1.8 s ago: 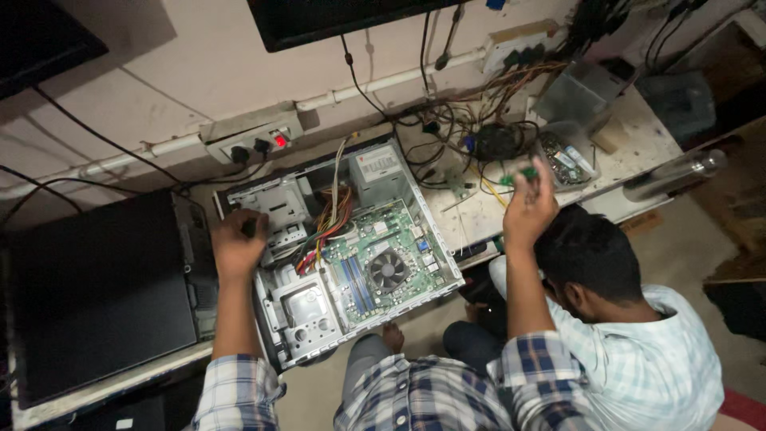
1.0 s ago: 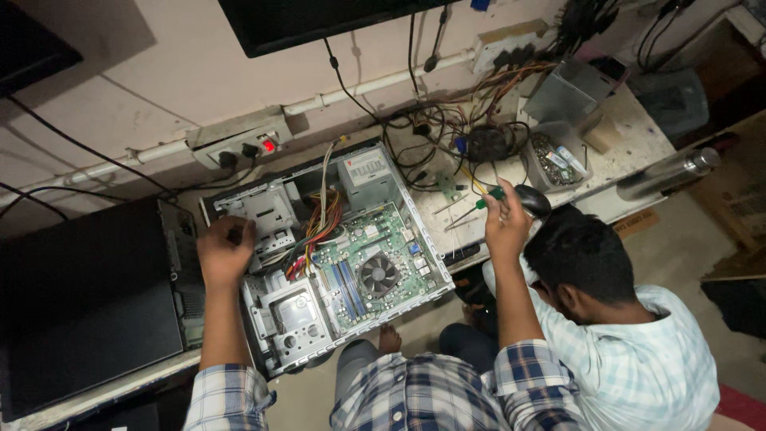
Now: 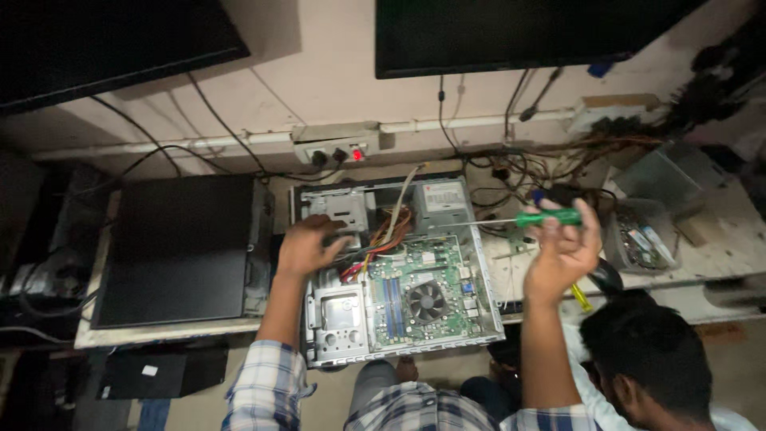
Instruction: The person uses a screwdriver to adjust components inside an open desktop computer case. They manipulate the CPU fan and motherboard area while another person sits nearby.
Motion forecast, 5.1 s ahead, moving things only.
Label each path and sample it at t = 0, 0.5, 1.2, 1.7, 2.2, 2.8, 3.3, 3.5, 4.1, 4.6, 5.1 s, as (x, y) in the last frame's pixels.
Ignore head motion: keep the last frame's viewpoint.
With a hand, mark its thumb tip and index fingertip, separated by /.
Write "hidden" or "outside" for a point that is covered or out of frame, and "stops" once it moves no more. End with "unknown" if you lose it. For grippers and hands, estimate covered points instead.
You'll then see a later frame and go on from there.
green-handled screwdriver: (522, 220) (413, 213) (401, 213) (403, 206) (433, 255) (412, 250) (411, 250) (409, 249) (404, 247) (408, 249) (398, 251)
left hand: (348, 241)/(339, 228) (346, 241)/(336, 231) (340, 243)/(335, 239) (343, 244)/(336, 233) (344, 231)/(331, 215) stops
right hand: (549, 217)/(577, 200) (435, 208)/(449, 188) (422, 207)/(436, 186) (410, 211)/(439, 182) (441, 255)/(453, 235) (413, 255)/(416, 234) (412, 256)/(412, 234) (408, 255)/(410, 234) (403, 248)/(400, 227) (407, 249)/(410, 229) (400, 254)/(393, 234)

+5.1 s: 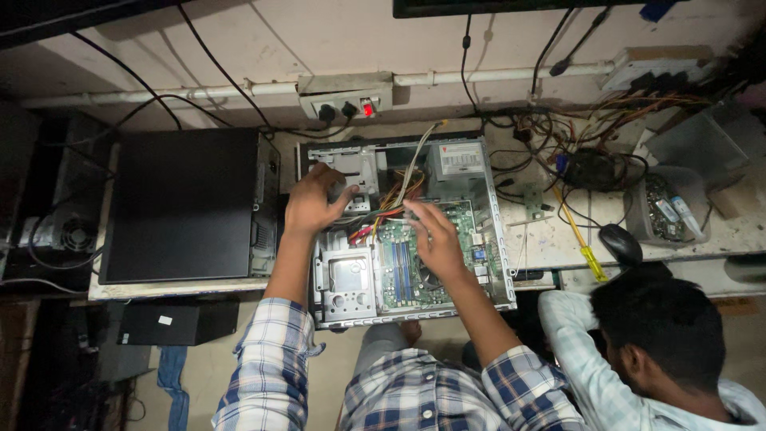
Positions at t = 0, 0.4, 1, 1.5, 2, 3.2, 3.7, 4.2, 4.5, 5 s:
green-handled screwdriver: (413, 217) (422, 211) (416, 207) (435, 208) (422, 218) (415, 219) (422, 226) (428, 215) (424, 215) (421, 216)
left hand: (354, 187)/(342, 181) (353, 189)/(340, 180) (355, 189)/(342, 181) (437, 274)/(406, 252) (405, 253)/(394, 228) (386, 234)/(411, 235) (388, 235)/(404, 229) (389, 235)/(402, 224) stops
right hand: (415, 220)/(408, 199) (426, 215)/(423, 194) (424, 218)/(419, 193) (437, 213)/(440, 194) (427, 220)/(424, 197) (415, 222)/(416, 200) (424, 225)/(420, 205) (428, 219)/(427, 196) stops

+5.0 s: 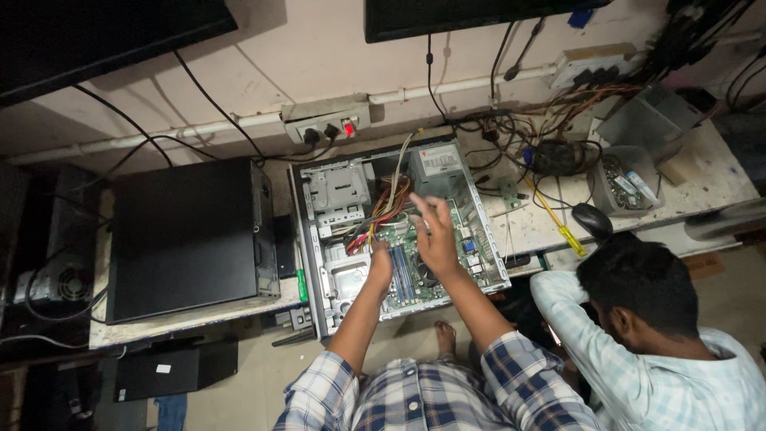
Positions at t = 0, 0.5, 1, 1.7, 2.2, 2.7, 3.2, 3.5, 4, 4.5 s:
green-handled screwdriver: (415, 213) (411, 213) (384, 227) (588, 227) (535, 209) (533, 209) (555, 205) (513, 222) (503, 227) (507, 228)
left hand: (386, 240)/(391, 232) (386, 240)/(394, 234) (387, 231)/(395, 223) (410, 252)/(384, 228) (409, 238)/(402, 245) (419, 247)/(414, 248) (422, 243)/(416, 228) (424, 238)/(416, 217) (420, 236)/(419, 230) (420, 236)/(417, 230)
right hand: (418, 217)/(413, 194) (414, 214)/(408, 199) (390, 231)/(373, 217) (608, 228)/(630, 230) (545, 211)/(559, 206) (545, 208)/(558, 204) (582, 212)/(608, 209) (541, 222)/(561, 213) (530, 225)/(548, 217) (536, 225)/(553, 217)

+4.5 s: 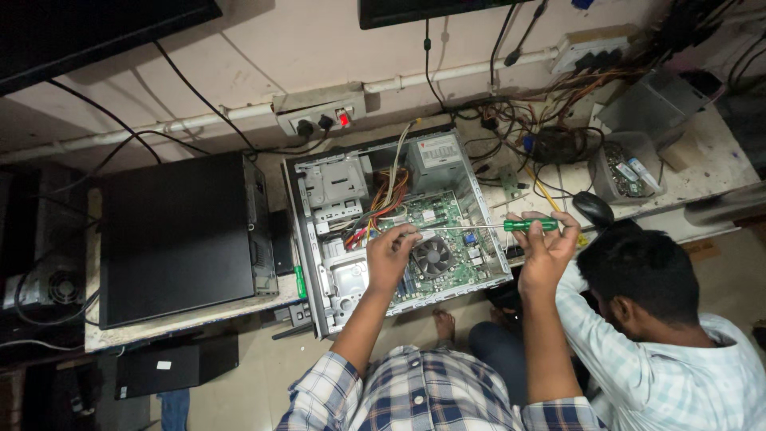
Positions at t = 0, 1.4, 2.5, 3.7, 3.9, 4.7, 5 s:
green-handled screwdriver: (505, 225) (506, 223) (507, 270) (499, 271) (496, 269) stops
left hand: (416, 235)/(413, 228) (422, 242)/(419, 230) (423, 246)/(420, 235) (424, 246)/(420, 239) (423, 246)/(421, 240) stops
right hand: (534, 221)/(553, 213) (520, 222)/(551, 200) (514, 277)/(523, 259) (504, 278)/(512, 261) (509, 275)/(510, 252) (502, 265)/(508, 244) (502, 263)/(505, 241)

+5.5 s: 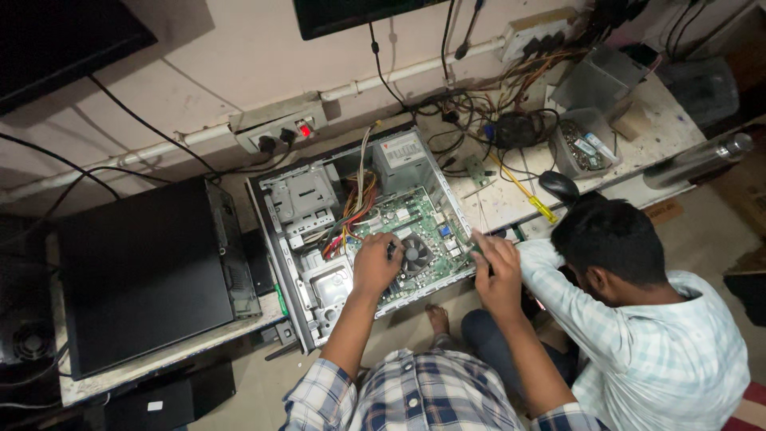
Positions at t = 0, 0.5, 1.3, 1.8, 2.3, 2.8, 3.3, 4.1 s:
green-handled screwdriver: (473, 253) (473, 254) (469, 252) (469, 256) (459, 266) (484, 249) (489, 249) (479, 255)
right hand: (475, 253)/(472, 231) (475, 252)/(473, 231) (473, 257)/(472, 234) (475, 257)/(469, 245) (471, 277)/(452, 262) (488, 256)/(485, 238) (490, 250)/(499, 237) (484, 259)/(482, 237)

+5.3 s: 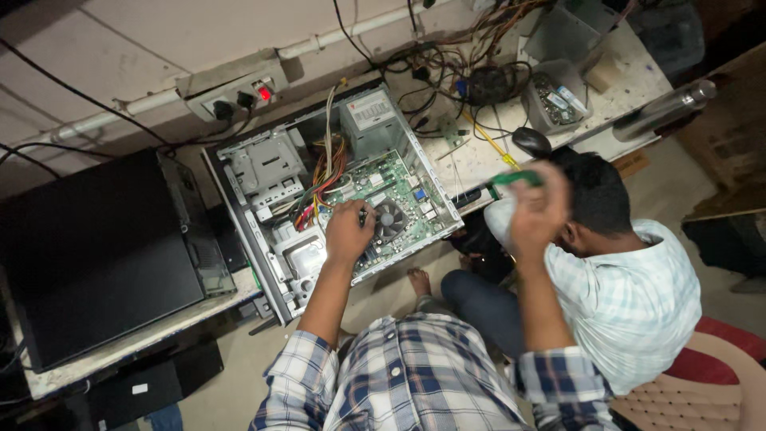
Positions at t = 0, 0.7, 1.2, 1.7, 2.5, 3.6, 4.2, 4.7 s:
green-handled screwdriver: (498, 181) (532, 164) (534, 163) (531, 164) (462, 193) (466, 202) (469, 189) (471, 189)
left hand: (371, 216)/(368, 215) (371, 216)/(368, 213) (374, 218)/(371, 214) (378, 216)/(371, 210) (384, 211)/(374, 201) (388, 220)/(390, 216) (383, 210)/(382, 204) (376, 211)/(377, 205)
right hand: (519, 183)/(531, 167) (550, 164)/(569, 154) (551, 163)/(569, 153) (549, 166)/(572, 157) (488, 195)/(507, 172) (483, 209)/(488, 184) (476, 192)/(485, 164) (481, 193)/(493, 166)

